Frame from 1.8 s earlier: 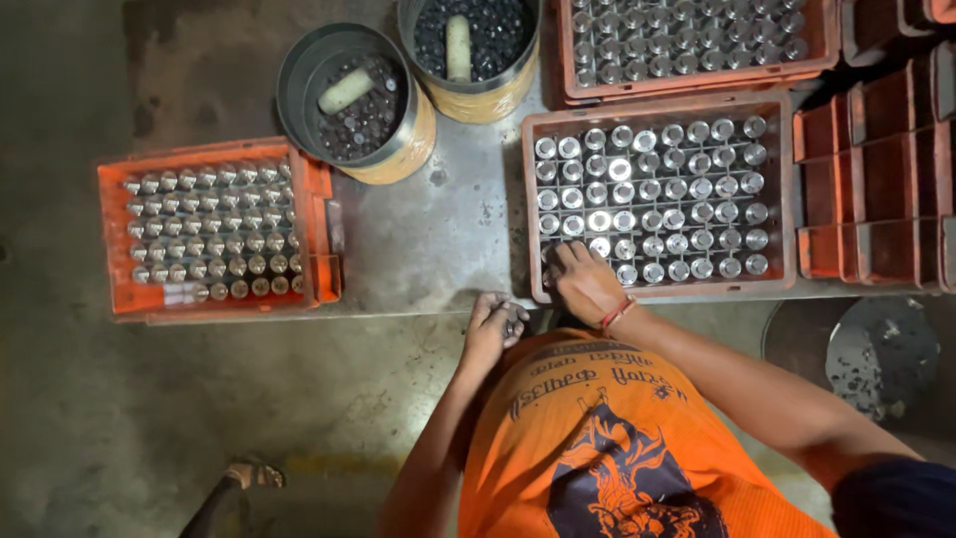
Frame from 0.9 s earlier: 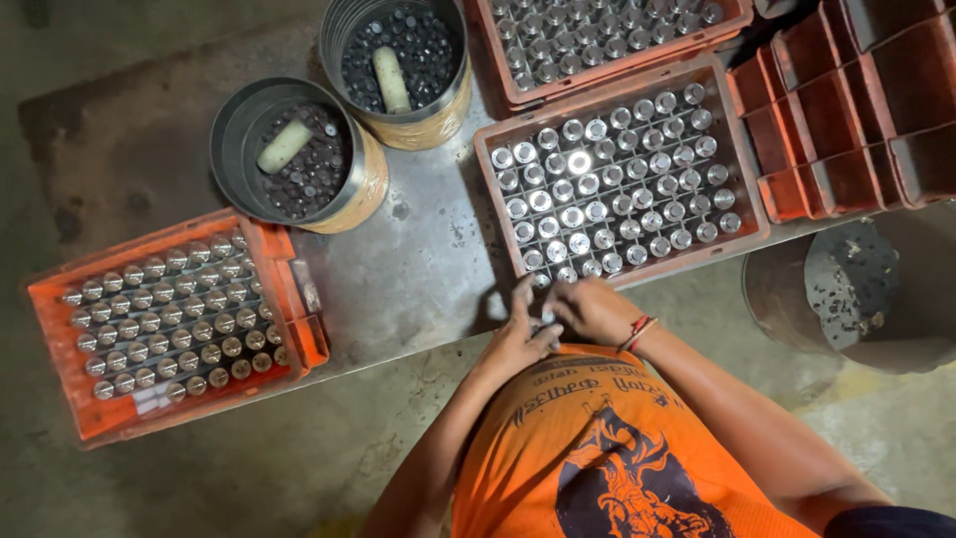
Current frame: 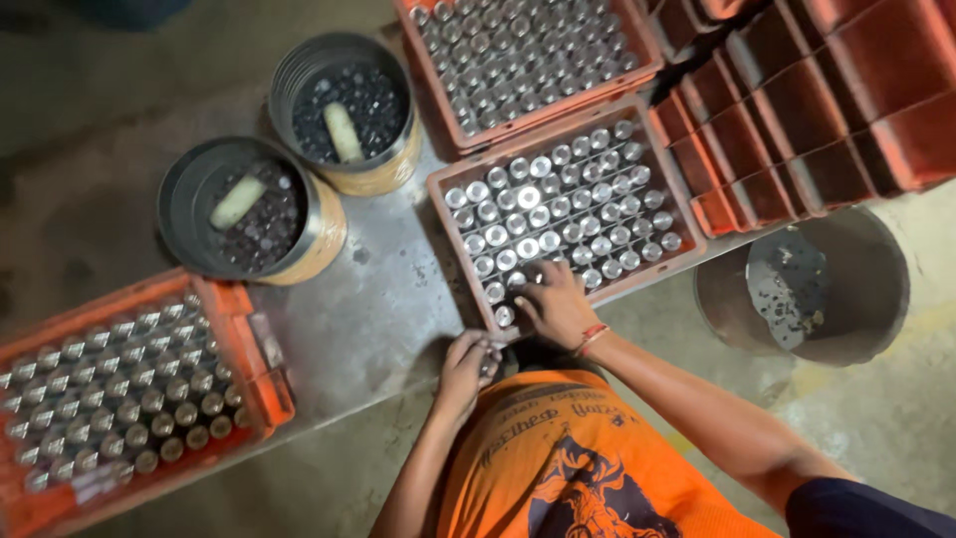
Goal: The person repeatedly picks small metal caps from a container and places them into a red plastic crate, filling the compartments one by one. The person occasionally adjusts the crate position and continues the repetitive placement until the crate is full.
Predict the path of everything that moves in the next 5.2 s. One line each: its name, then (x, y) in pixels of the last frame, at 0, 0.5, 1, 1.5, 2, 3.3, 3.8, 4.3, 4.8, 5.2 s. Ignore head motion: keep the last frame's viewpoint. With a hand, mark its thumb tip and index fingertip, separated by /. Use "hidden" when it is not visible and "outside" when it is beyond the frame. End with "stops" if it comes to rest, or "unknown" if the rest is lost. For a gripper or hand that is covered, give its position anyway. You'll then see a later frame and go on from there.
handful of small dark metal caps: (487, 362) (505, 346) (508, 366) (502, 356) (512, 339) (532, 323) (520, 340) (543, 316) (558, 331) (538, 331)
left hand: (486, 344)/(493, 343) (516, 337)/(507, 342) (508, 346)/(513, 350) (506, 349)/(510, 343) (517, 331)/(518, 329) (536, 313)/(548, 296) (519, 326)/(525, 321) (551, 305)/(547, 305) (551, 314)/(556, 315) (532, 312)/(534, 304)
right hand: (521, 304)/(522, 290) (527, 354)/(521, 342) (547, 275)/(544, 265) (542, 277)/(537, 260) (532, 335)/(530, 328) (548, 320)/(545, 312) (574, 277)/(566, 259) (560, 304)/(551, 296) (585, 256)/(581, 249) (588, 282)/(583, 256)

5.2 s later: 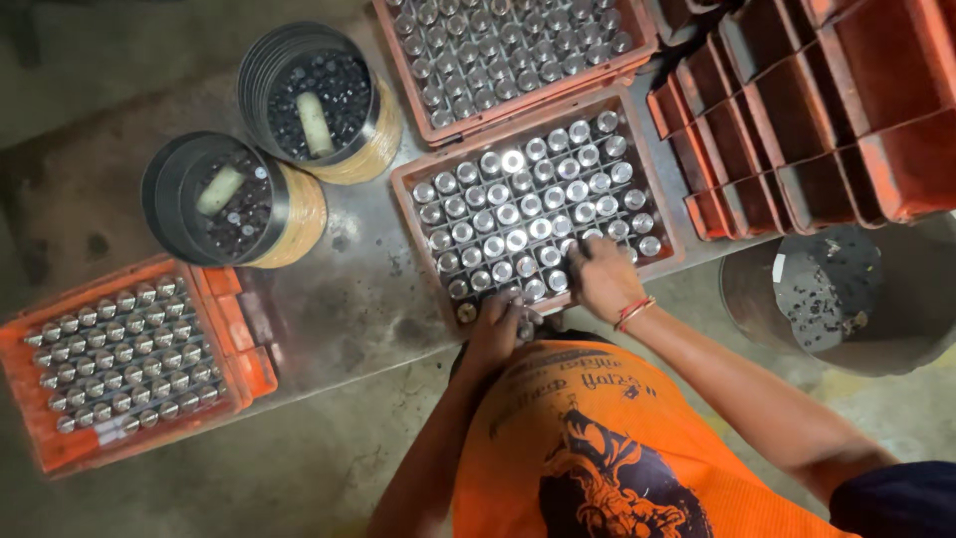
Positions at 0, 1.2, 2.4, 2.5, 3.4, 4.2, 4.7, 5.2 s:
cream plastic cylindrical rod: (220, 190) (220, 190) (220, 190) (220, 190) (220, 190) (220, 190) (220, 190) (247, 180)
handful of small dark metal caps: (524, 321) (495, 355) (506, 345) (507, 357) (497, 349) (423, 339) (337, 251) hidden
left hand: (519, 302)/(524, 293) (494, 346)/(501, 341) (510, 338)/(513, 333) (511, 348)/(519, 345) (503, 350)/(477, 306) (416, 318)/(419, 318) (320, 231)/(324, 230) (270, 191)/(241, 175)
right hand: (574, 277)/(571, 250) (537, 300)/(529, 288) (520, 316)/(516, 310) (514, 301)/(509, 291) (499, 363)/(486, 352) (496, 309)/(492, 311) (516, 303)/(511, 294) (503, 313)/(513, 294)

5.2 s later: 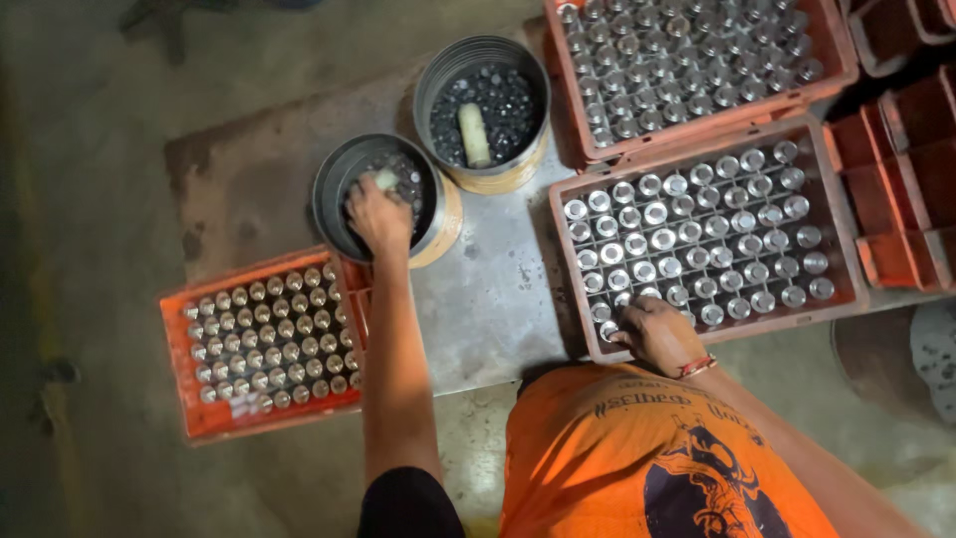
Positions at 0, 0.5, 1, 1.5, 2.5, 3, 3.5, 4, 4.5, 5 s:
cream plastic cylindrical rod: (379, 182) (362, 181) (402, 206) (468, 241) (657, 341) (677, 315) (644, 299) (613, 266) (645, 192) (600, 184)
left hand: (393, 194)/(368, 177) (373, 195)/(334, 174) (401, 210)/(385, 186) (439, 213)/(412, 194) (589, 350)/(592, 335) (431, 247)/(391, 232) (438, 236)/(391, 223) (440, 239)/(397, 216) (439, 250)/(408, 216) (444, 250)/(409, 214)
right hand: (615, 338)/(626, 320) (617, 320)/(629, 301) (618, 335)/(621, 309) (718, 355)/(731, 333) (655, 333)/(658, 289) (673, 318)/(694, 270) (635, 315)/(642, 280) (617, 268)/(626, 221) (624, 199)/(636, 173) (597, 183)/(614, 133)

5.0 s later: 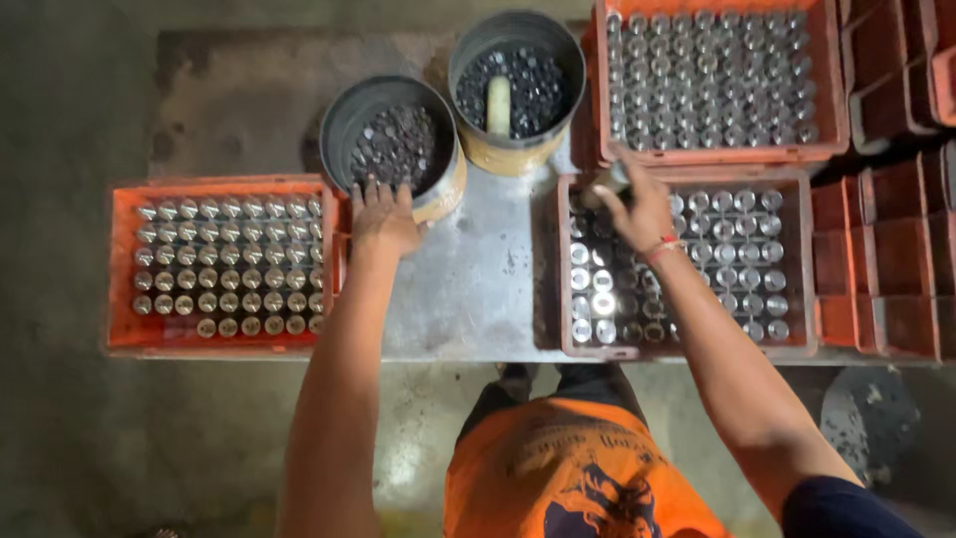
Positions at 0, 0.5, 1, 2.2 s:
cream plastic cylindrical rod: (606, 185) (647, 207) (629, 233) (644, 339)
right hand: (599, 188)/(626, 144) (622, 213)/(640, 190) (625, 246)/(644, 206) (645, 340)/(666, 310)

